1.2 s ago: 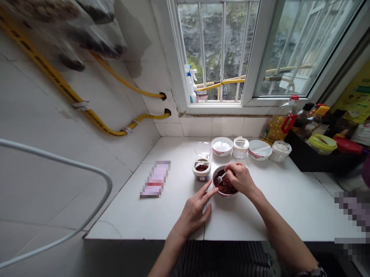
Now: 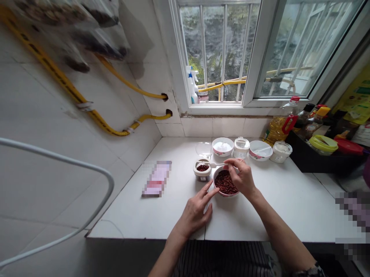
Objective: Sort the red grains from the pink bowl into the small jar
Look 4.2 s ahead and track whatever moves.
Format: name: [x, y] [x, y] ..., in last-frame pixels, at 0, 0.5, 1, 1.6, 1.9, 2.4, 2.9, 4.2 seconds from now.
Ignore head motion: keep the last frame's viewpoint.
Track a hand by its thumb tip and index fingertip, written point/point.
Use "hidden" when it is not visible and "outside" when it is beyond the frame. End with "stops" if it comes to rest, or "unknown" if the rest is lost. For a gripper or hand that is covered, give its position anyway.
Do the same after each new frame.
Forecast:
small white plastic spoon: [219, 165] [224, 176] [226, 175] [222, 167] [210, 165] [225, 172] [225, 173] [224, 168]
right hand: [229, 164]/[223, 164] [229, 170]/[225, 174] [234, 168]/[230, 169] [230, 162]/[228, 163] [219, 168]/[212, 168] [231, 167]/[227, 171] [233, 167]/[230, 168] [232, 162]/[229, 163]

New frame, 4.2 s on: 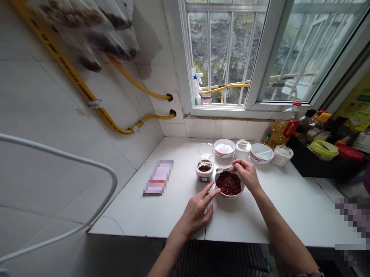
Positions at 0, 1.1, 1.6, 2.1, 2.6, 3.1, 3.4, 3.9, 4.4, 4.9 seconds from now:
small white plastic spoon: [225, 169] [229, 173] [224, 178] [227, 175] [211, 168] [228, 175] [227, 174] [227, 175] [227, 175] [218, 163]
right hand: [234, 163]/[231, 165] [234, 170]/[229, 173] [231, 172]/[227, 176] [235, 168]/[232, 170] [221, 170]/[214, 170] [234, 170]/[229, 172] [234, 169]/[230, 172] [234, 168]/[231, 172] [234, 168]/[231, 172] [228, 163]/[224, 163]

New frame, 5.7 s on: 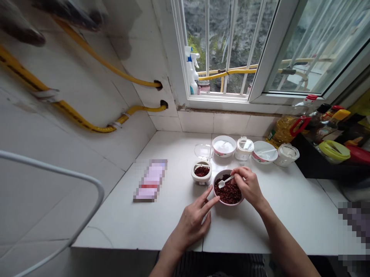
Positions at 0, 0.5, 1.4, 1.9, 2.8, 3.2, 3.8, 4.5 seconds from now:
small white plastic spoon: [227, 180] [226, 185] [222, 167] [229, 174] [228, 179] [229, 180] [229, 179] [217, 171]
right hand: [235, 174]/[230, 177] [234, 177]/[229, 181] [233, 165]/[229, 165] [239, 170]/[233, 172] [238, 171]/[235, 173] [238, 172]/[234, 174] [238, 171]/[234, 173] [230, 172]/[223, 173]

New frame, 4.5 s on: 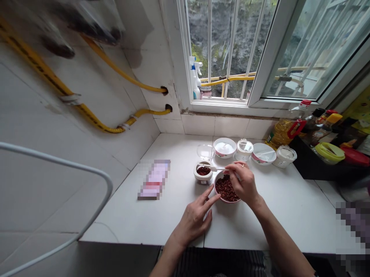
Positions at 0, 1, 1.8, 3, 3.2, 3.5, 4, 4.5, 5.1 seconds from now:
small white plastic spoon: [219, 169] [228, 181] [222, 167] [227, 179] [225, 180] [228, 178] [229, 179] [228, 180] [215, 170]
right hand: [231, 171]/[224, 171] [235, 174]/[231, 177] [233, 166]/[229, 166] [235, 173]/[231, 176] [233, 174]/[229, 178] [237, 172]/[233, 175] [237, 173]/[232, 176] [237, 173]/[233, 175] [225, 172]/[219, 173]

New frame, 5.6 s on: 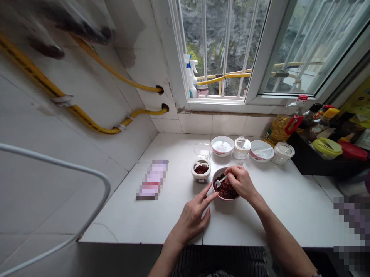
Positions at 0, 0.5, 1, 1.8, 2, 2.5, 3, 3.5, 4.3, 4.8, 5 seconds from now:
small white plastic spoon: [222, 180] [224, 178] [210, 167] [222, 180] [223, 178] [225, 178] [218, 167] [227, 171] [226, 176] stops
right hand: [229, 173]/[225, 177] [232, 170]/[229, 172] [221, 167]/[215, 168] [228, 173]/[224, 177] [231, 172]/[228, 173] [233, 171]/[229, 172] [228, 164]/[224, 164] [234, 168]/[229, 170] [235, 169]/[231, 171] stops

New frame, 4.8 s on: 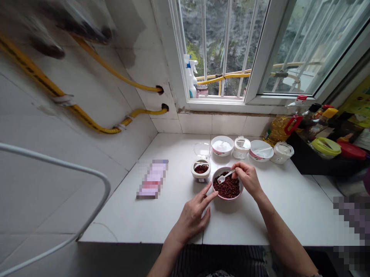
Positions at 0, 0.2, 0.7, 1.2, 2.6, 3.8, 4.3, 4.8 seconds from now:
small white plastic spoon: [226, 175] [227, 176] [225, 173] [208, 167] [225, 177] [211, 167] [222, 178] [222, 178]
right hand: [235, 169]/[232, 171] [235, 169]/[231, 172] [234, 166]/[231, 168] [219, 170]/[211, 172] [233, 170]/[228, 174] [222, 170]/[214, 170] [229, 171]/[225, 175] [229, 172]/[225, 175]

